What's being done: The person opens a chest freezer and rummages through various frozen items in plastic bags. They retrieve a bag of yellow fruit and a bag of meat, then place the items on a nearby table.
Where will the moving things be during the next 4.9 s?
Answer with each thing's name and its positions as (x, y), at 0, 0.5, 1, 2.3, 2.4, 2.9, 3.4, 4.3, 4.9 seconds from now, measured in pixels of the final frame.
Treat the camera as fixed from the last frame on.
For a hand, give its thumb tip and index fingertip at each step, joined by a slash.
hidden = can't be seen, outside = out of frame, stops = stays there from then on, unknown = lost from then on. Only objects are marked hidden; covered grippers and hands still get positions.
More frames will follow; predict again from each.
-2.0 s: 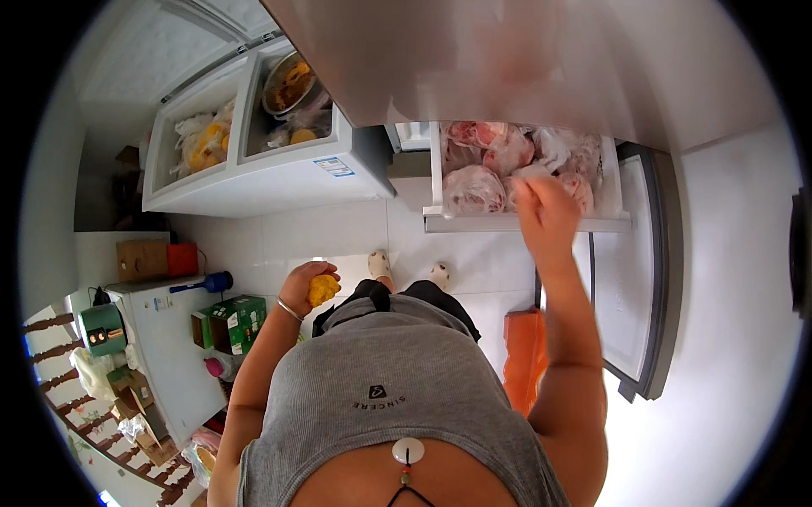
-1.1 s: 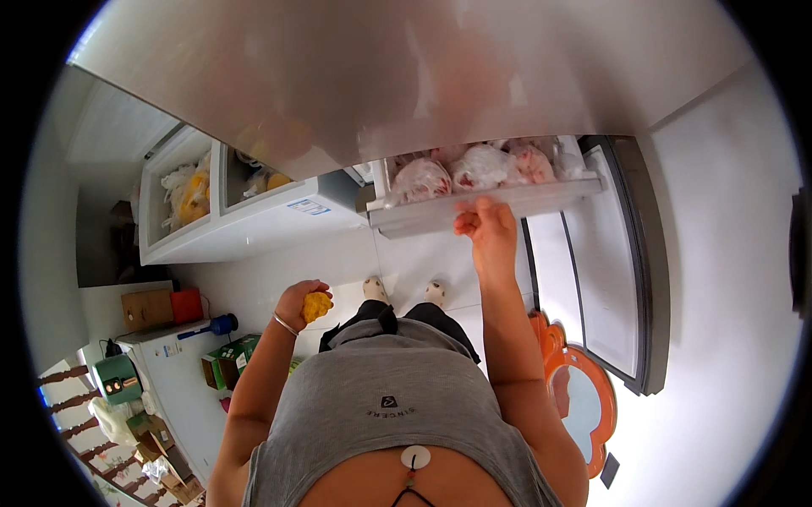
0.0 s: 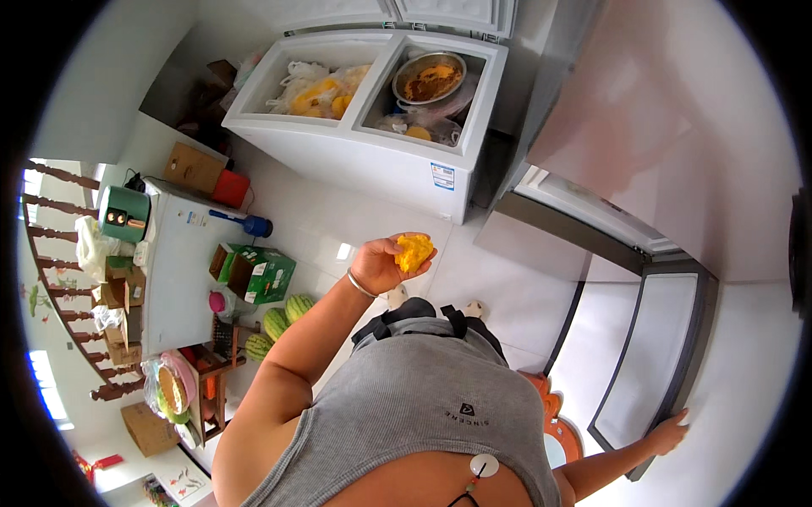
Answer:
lower refrigerator door: (653, 361) (603, 343) (538, 253) hidden hidden hidden (314, 171) hidden hidden
yellow piece of frozen food: (412, 252) (299, 233) (224, 233) (185, 251) (185, 269) (141, 377) (145, 358) hidden hidden
left hand: (399, 246)/(426, 236) (302, 230)/(327, 220) (241, 242)/(259, 223) (194, 255)/(199, 247) (195, 274)/(200, 266) (153, 386)/(169, 385) (242, 293)/(247, 296) (319, 112)/(324, 99) (312, 93)/(302, 92)
right hand: (688, 409)/(690, 417) (590, 384)/(609, 378) (523, 268)/(531, 266) (361, 180)/(362, 175) (351, 176)/(352, 170) (310, 179)/(315, 174) (284, 188)/(292, 180) (354, 150)/(359, 145) (402, 137)/(405, 135)

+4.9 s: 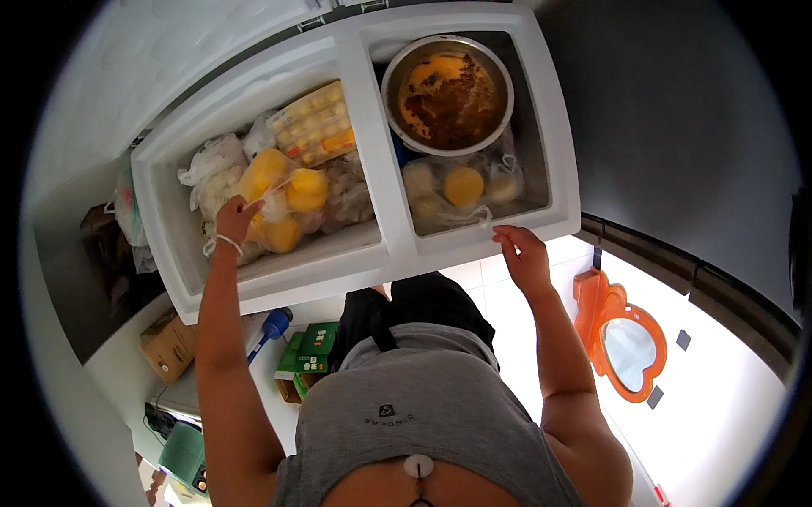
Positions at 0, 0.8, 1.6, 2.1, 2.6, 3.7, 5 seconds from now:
bag of round yellow food: (282, 200) (455, 217) (512, 187) (466, 181) (456, 185) (435, 176) (435, 176)
bag of pink sliced meat: hidden hidden (294, 202) (294, 202) (294, 202) (305, 200) (166, 282)
yellow tray package of dumplings: (313, 124) (313, 124) (313, 124) (313, 124) (313, 124) (313, 124) (306, 103)
left hand: (258, 204)/(244, 214) (374, 263)/(345, 258) (503, 201)/(499, 191) (461, 234)/(464, 221) (360, 271)/(360, 256) (293, 218)/(297, 216) (166, 318)/(169, 305)
right hand: (502, 239)/(498, 230) (509, 244)/(468, 222) (520, 233)/(544, 211) (504, 210)/(512, 187) (478, 204)/(475, 190) (352, 241)/(346, 232) (323, 108)/(322, 108)

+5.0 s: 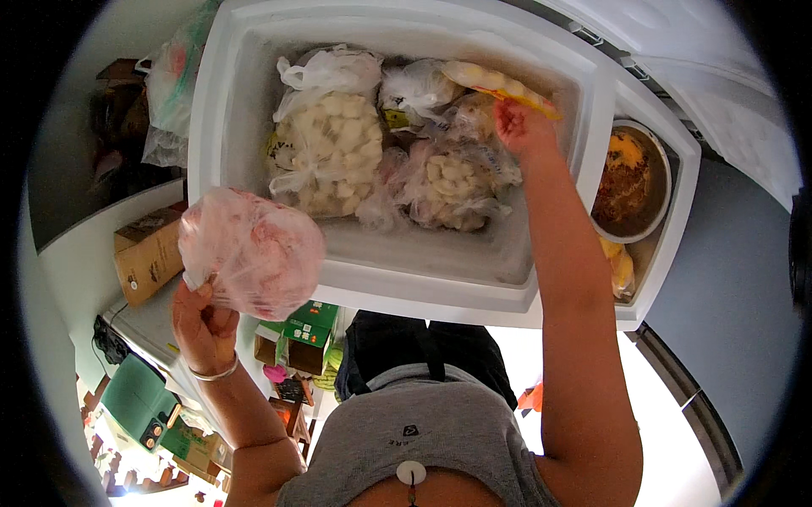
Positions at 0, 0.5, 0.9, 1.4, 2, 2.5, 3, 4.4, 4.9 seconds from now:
bag of pink sliced meat: (251, 253) (261, 272) (266, 281) (256, 280) stops
left hand: (202, 287)/(209, 263) (222, 318)/(227, 297) (233, 320)/(236, 300) (239, 323)/(240, 303) stops
right hand: (509, 105)/(503, 101) (524, 116)/(515, 114) (517, 106)/(522, 95) (511, 129)/(514, 126) (455, 164)/(452, 157) (450, 205)/(446, 203) (427, 147)/(427, 151) (447, 230)/(452, 233) (433, 208)/(426, 198)

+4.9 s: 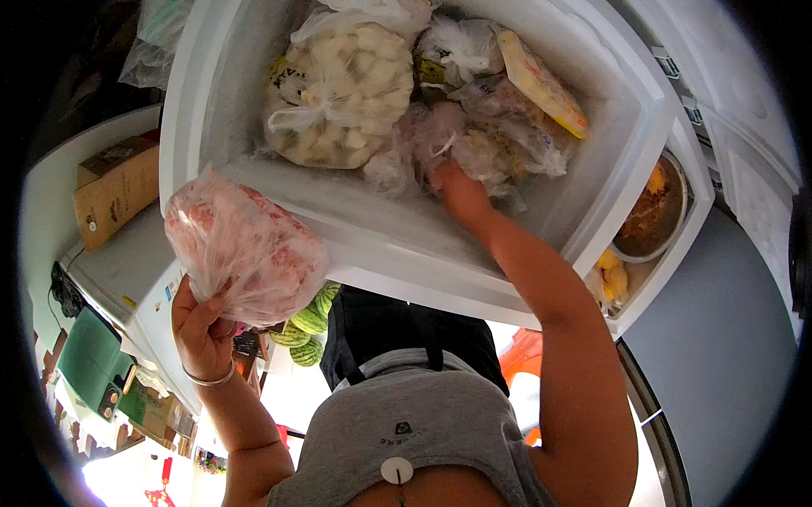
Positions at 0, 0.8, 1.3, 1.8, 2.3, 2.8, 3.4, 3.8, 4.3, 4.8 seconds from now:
bag of pink sliced meat: (246, 248) (245, 247) (247, 248) (244, 250) (245, 248) (254, 200) (317, 23) (330, 24) (319, 27) (319, 27)
thin clear bag of meat chunks: (429, 143) (429, 144) (430, 145) (428, 143) (429, 138) (427, 141) (431, 137) (431, 138) (440, 130) (464, 141)
left hand: (213, 300)/(212, 264) (213, 300)/(213, 260) (214, 295)/(212, 259) (213, 296)/(215, 261) (214, 291)/(214, 255) (213, 242)/(214, 205) (299, 7)/(282, 0) (326, 25)/outside (391, 162)/(395, 151) (385, 170)/(389, 158)
right hand: (445, 179)/(441, 166) (442, 167)/(440, 164) (436, 146)/(430, 145) (447, 153)/(440, 148) (435, 118)/(428, 113) (438, 131)/(432, 126) (439, 151)/(434, 147) (439, 142)/(435, 138) (439, 147)/(435, 143) (476, 175)/(476, 183)

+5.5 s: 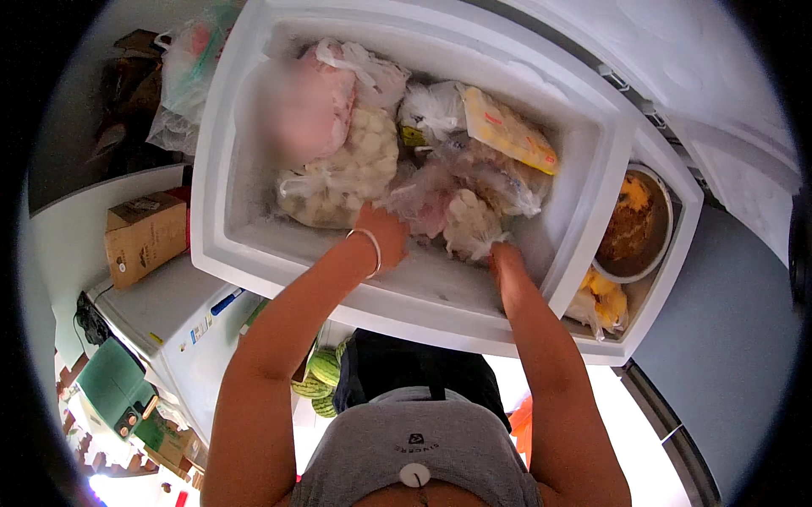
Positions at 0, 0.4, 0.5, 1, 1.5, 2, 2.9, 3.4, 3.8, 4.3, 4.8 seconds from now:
small bag of white dumplings: (472, 224) (469, 199) (473, 164) (546, 139) (515, 124) (520, 134) stops
thin clear bag of meat chunks: (425, 199) (385, 215) (385, 215) (385, 215) (385, 215) (454, 199) (465, 195) (473, 195) (479, 194) (473, 203) (464, 199)
left hand: (397, 252)/(396, 231) (376, 270)/(365, 247) (375, 273)/(365, 248) (382, 280)/(373, 251) (407, 254)/(413, 233) (397, 194)/(395, 190) (433, 227)/(425, 198) (431, 221)/(424, 188) (437, 221)/(429, 185) (421, 198)/(418, 178) (429, 165)/(421, 160)
right hand: (491, 243)/(489, 246) (516, 232)/(522, 239) (538, 212)/(545, 222) (605, 133)/(607, 148) (550, 131)/(549, 127) (451, 228)/(448, 220) (443, 212)/(448, 200) (436, 212)/(443, 195) (434, 214)/(443, 196) (438, 204)/(437, 201) (446, 204)/(446, 206)

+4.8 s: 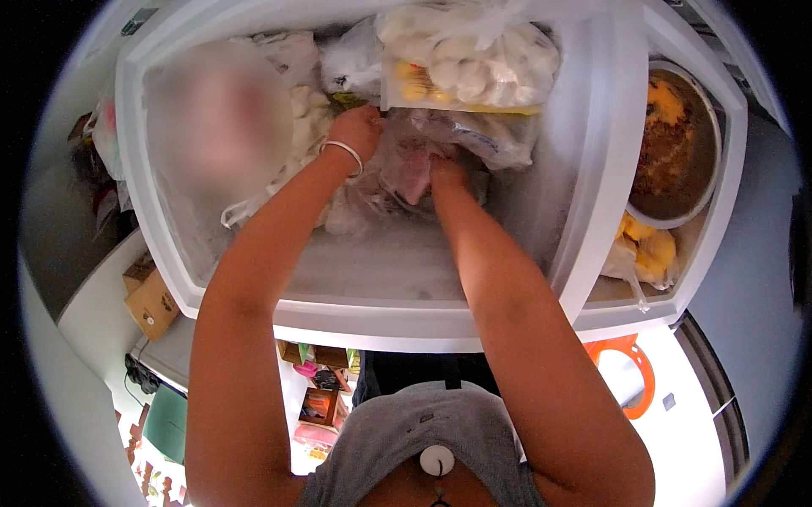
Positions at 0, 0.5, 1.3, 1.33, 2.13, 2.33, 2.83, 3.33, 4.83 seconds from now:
thin clear bag of meat chunks: (406, 170) (397, 177) (415, 167) (413, 166) (432, 193) (423, 195) (404, 179) (405, 176) (428, 181)
left hand: (384, 125)/(375, 122) (377, 133)/(373, 137) (384, 136)/(379, 140) (384, 130)/(378, 135) (380, 210)/(362, 211) (369, 209)/(360, 205) (354, 185)/(346, 186) (363, 170)/(359, 180) (390, 193)/(406, 161)
right hand: (437, 155)/(440, 157) (396, 168)/(399, 152) (420, 174)/(420, 174) (411, 178)/(413, 176) (450, 235)/(443, 240) (426, 243)/(416, 239) (430, 191)/(425, 170) (444, 179)/(444, 173) (420, 166)/(418, 159)

